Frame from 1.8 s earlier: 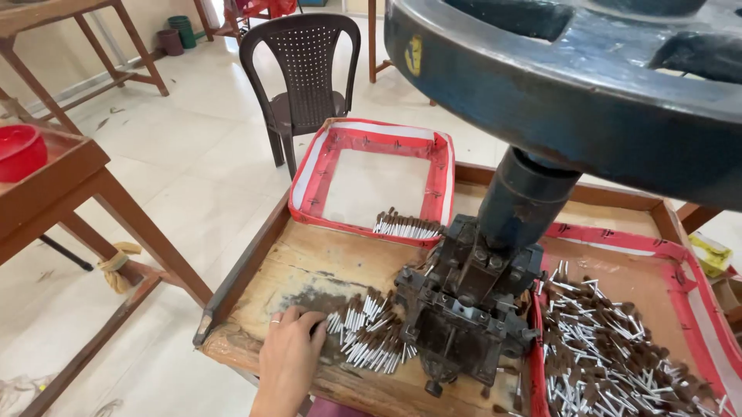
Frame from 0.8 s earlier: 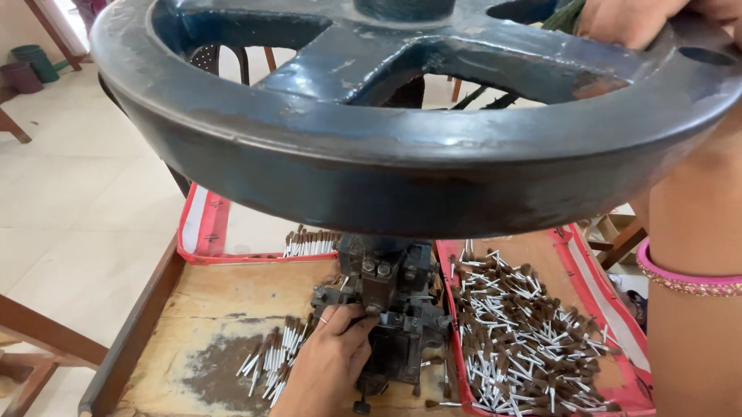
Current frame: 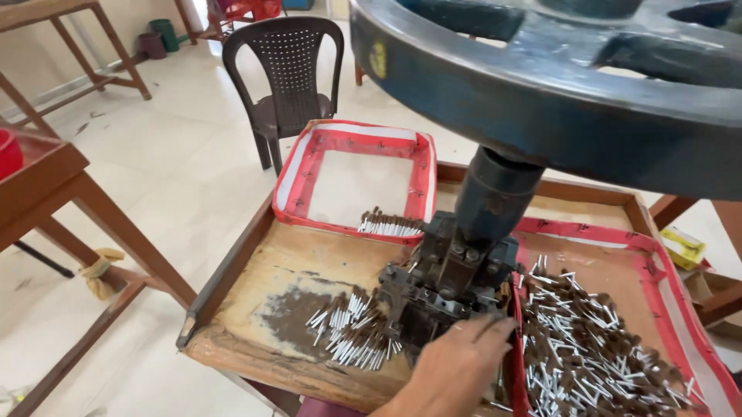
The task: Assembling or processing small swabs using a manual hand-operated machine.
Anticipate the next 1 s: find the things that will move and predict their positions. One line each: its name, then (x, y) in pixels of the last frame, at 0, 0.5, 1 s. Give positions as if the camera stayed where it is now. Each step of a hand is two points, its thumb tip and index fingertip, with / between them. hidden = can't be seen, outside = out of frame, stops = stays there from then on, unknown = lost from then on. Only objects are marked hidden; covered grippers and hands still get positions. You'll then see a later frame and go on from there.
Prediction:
left hand: (480, 350)/(498, 323) (316, 333)/(308, 323) (440, 304)/(428, 300)

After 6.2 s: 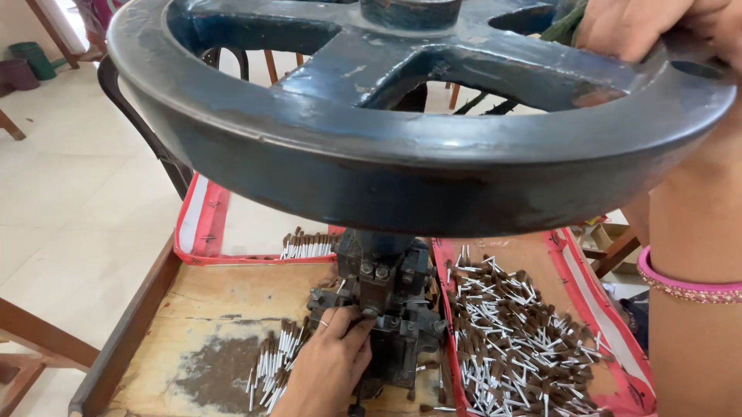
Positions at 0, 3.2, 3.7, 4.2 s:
left hand: (367, 347)/(368, 320) (389, 400)/(396, 382) (282, 373)/(275, 364) (367, 344)/(357, 325)

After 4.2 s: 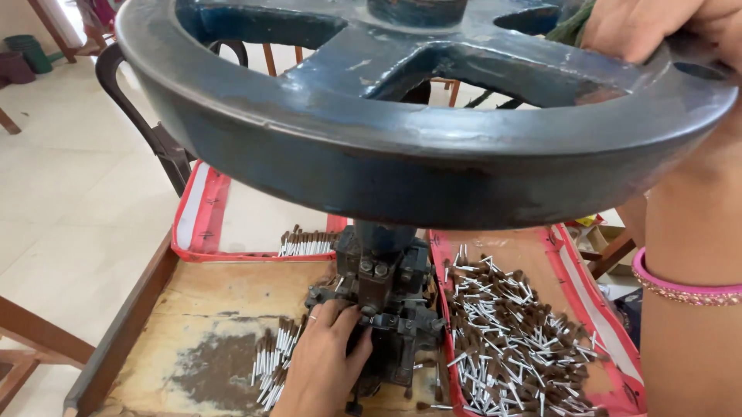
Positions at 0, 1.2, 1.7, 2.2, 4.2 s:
left hand: (368, 332)/(358, 313) (272, 380)/(259, 375) (267, 368)/(259, 357) (365, 335)/(359, 317) (373, 319)/(357, 316)

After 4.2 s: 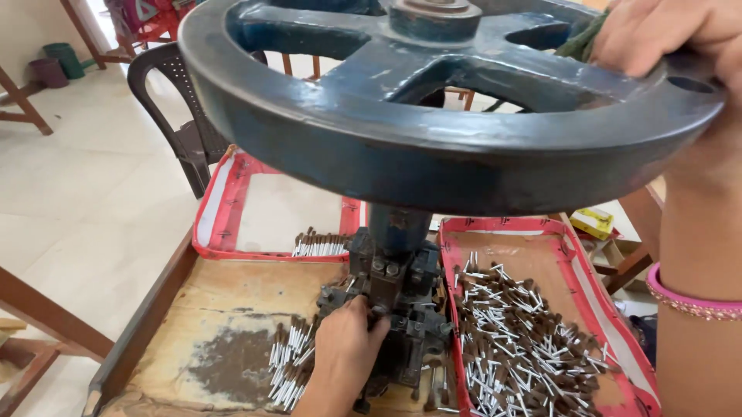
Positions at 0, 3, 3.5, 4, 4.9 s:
left hand: (383, 316)/(366, 313) (380, 348)/(380, 322) (359, 358)/(357, 340) (283, 355)/(279, 345) (368, 352)/(368, 327)

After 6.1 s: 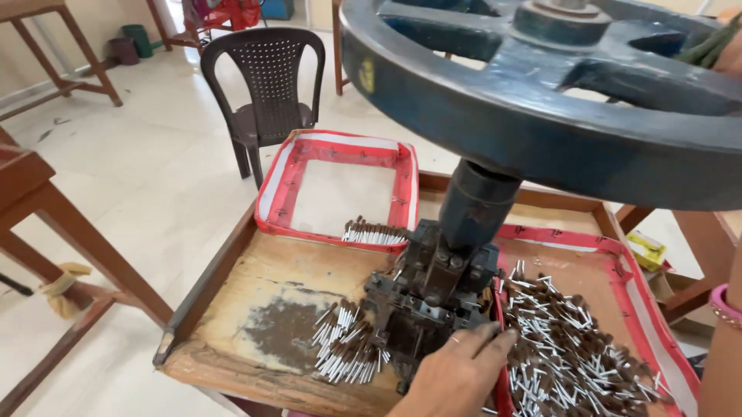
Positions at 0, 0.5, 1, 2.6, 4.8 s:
large blue metal flywheel: hidden hidden (528, 96) (594, 92) hidden
left hand: (469, 365)/(487, 334) (329, 311)/(323, 305) (431, 312)/(414, 311) (335, 335)/(327, 322) (481, 382)/(496, 354)

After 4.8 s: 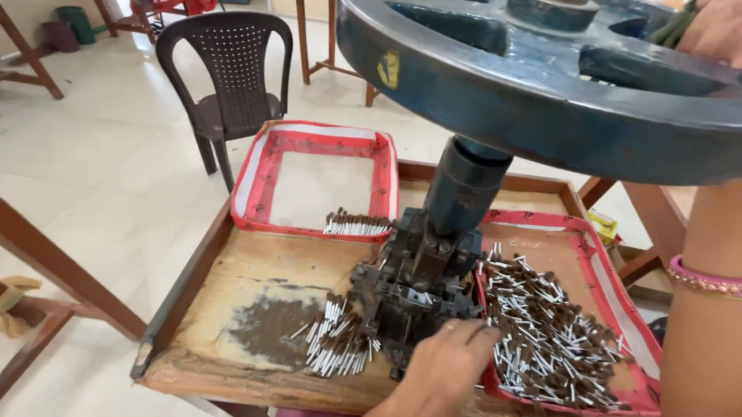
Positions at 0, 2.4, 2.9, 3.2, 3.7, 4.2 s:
large blue metal flywheel: hidden (557, 72) (551, 72) (564, 68) (546, 67) (542, 83)
left hand: (468, 350)/(481, 323) (417, 300)/(410, 296) (414, 314)/(421, 295) (409, 317)/(425, 297) (474, 346)/(484, 324) (308, 343)/(302, 330)

